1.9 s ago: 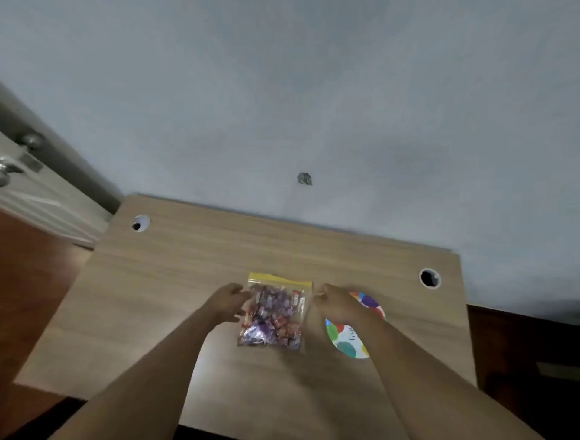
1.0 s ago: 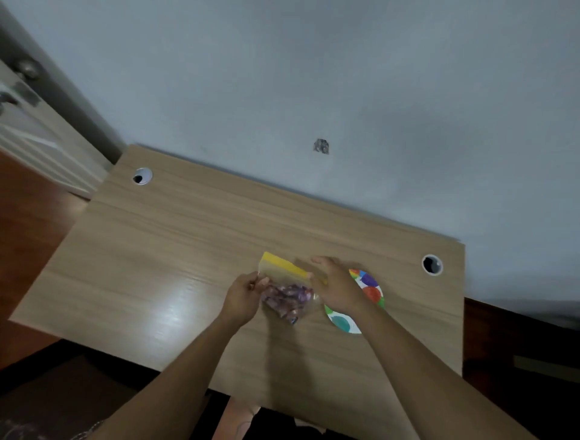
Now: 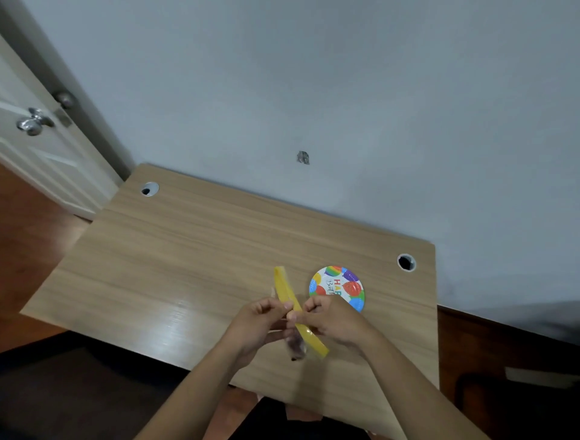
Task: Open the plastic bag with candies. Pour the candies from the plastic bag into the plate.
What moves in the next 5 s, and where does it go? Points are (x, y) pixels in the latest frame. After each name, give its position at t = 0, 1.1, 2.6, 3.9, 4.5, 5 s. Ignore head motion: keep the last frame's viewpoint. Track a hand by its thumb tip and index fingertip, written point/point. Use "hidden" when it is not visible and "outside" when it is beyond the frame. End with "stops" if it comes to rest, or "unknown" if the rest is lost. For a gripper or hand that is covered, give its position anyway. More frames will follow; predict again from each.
clear zip bag with yellow seal: (295, 318) (299, 317) (336, 323) (335, 330) stops
pile of wrapped candies: (295, 345) (297, 314) (324, 345) (320, 351) (336, 290) (336, 290)
left hand: (292, 304)/(289, 314) (261, 319)/(256, 323) (332, 306)/(333, 302) (333, 318)/(337, 319) (334, 322)/(335, 325) (331, 329)/(333, 324)
right hand: (289, 316)/(302, 316) (334, 291)/(339, 292) (348, 319)/(345, 330) (348, 324)/(347, 338) (350, 326)/(347, 339) (345, 334)/(346, 336)

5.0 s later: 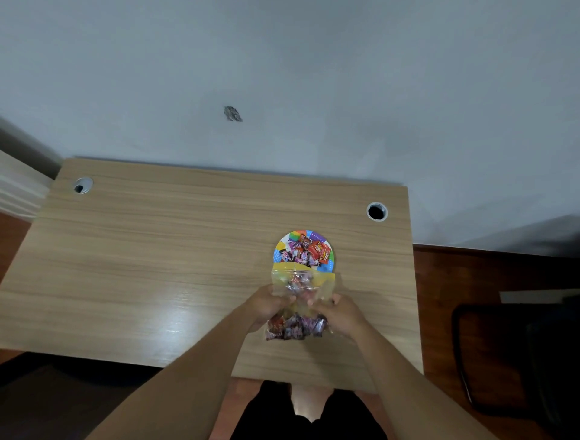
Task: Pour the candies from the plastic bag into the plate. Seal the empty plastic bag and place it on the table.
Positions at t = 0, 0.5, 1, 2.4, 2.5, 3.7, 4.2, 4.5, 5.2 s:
clear zip bag with yellow seal: (301, 301) (299, 296) (299, 296) (273, 235) (271, 234) (241, 229) (225, 211) (209, 207) (197, 223)
left hand: (294, 300)/(297, 295) (290, 292)/(292, 291) (291, 294)/(292, 296) (241, 220)/(245, 226) (239, 219)/(241, 226) (189, 193)/(188, 200) (153, 173)/(152, 181) (130, 166)/(135, 176) (120, 193)/(127, 199)
right hand: (310, 302)/(313, 304) (311, 294)/(328, 307) (313, 294)/(325, 311) (291, 229)/(316, 204) (273, 234)/(290, 199) (189, 199)/(216, 209) (192, 204)/(218, 211) (196, 209)/(227, 219) (193, 224)/(224, 220)

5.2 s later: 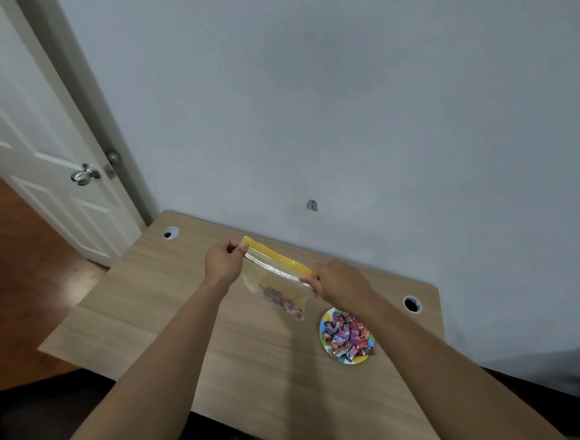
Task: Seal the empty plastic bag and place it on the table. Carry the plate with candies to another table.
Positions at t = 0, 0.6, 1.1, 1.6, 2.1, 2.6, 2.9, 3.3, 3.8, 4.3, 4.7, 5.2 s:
clear zip bag with yellow seal: (276, 279) (256, 335) (245, 328) (243, 327) (243, 327) (243, 327) (243, 327) (243, 327) (243, 327) (243, 327) hidden hidden
colorful birthday paper plate: (347, 336) (347, 336) (347, 336) (347, 336) (348, 333) (346, 341) (349, 340) (364, 344) (427, 408) outside outside outside
pile of wrapped candies: (347, 336) (347, 336) (347, 336) (347, 336) (350, 332) (348, 340) (350, 339) (365, 344) (430, 410) outside outside outside
left hand: (244, 245)/(244, 249) (219, 311)/(221, 316) (234, 313)/(228, 295) (297, 329)/(300, 321) (329, 329)/(326, 327) (327, 341)/(327, 336) (325, 339)/(325, 334) (338, 340)/(339, 335) (394, 394)/(396, 387) outside outside outside
right hand: (300, 276)/(316, 278) (301, 337)/(298, 343) (343, 346)/(338, 347) (386, 360)/(385, 362) (371, 349)/(372, 351) (368, 354)/(373, 356) (373, 356)/(378, 359) (391, 364)/(394, 372) outside outside outside unknown

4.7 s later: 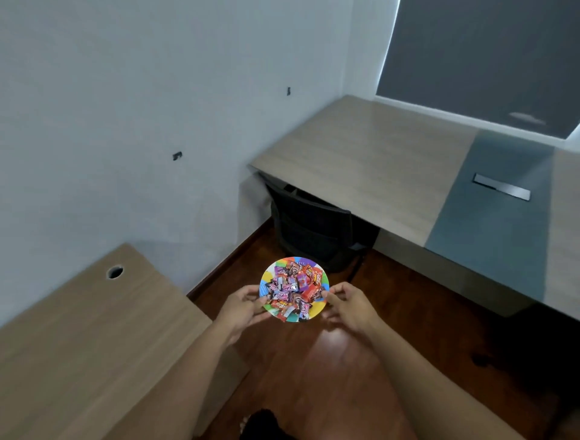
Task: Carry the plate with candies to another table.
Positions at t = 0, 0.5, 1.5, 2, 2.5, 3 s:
colorful birthday paper plate: (294, 289) (379, 253) (472, 203) (502, 185) (510, 172) (510, 175)
pile of wrapped candies: (294, 289) (380, 252) (474, 201) (504, 182) (512, 168) (513, 172)
left hand: (267, 298)/(268, 292) (353, 253)/(352, 250) (450, 199)/(449, 199) (481, 179)/(481, 179) (490, 166)/(490, 167) (491, 172)/(489, 172)
right hand: (322, 291)/(327, 296) (407, 263)/(410, 271) (497, 212)/(498, 221) (525, 194)/(525, 203) (530, 181)/(532, 186) (530, 181)/(532, 188)

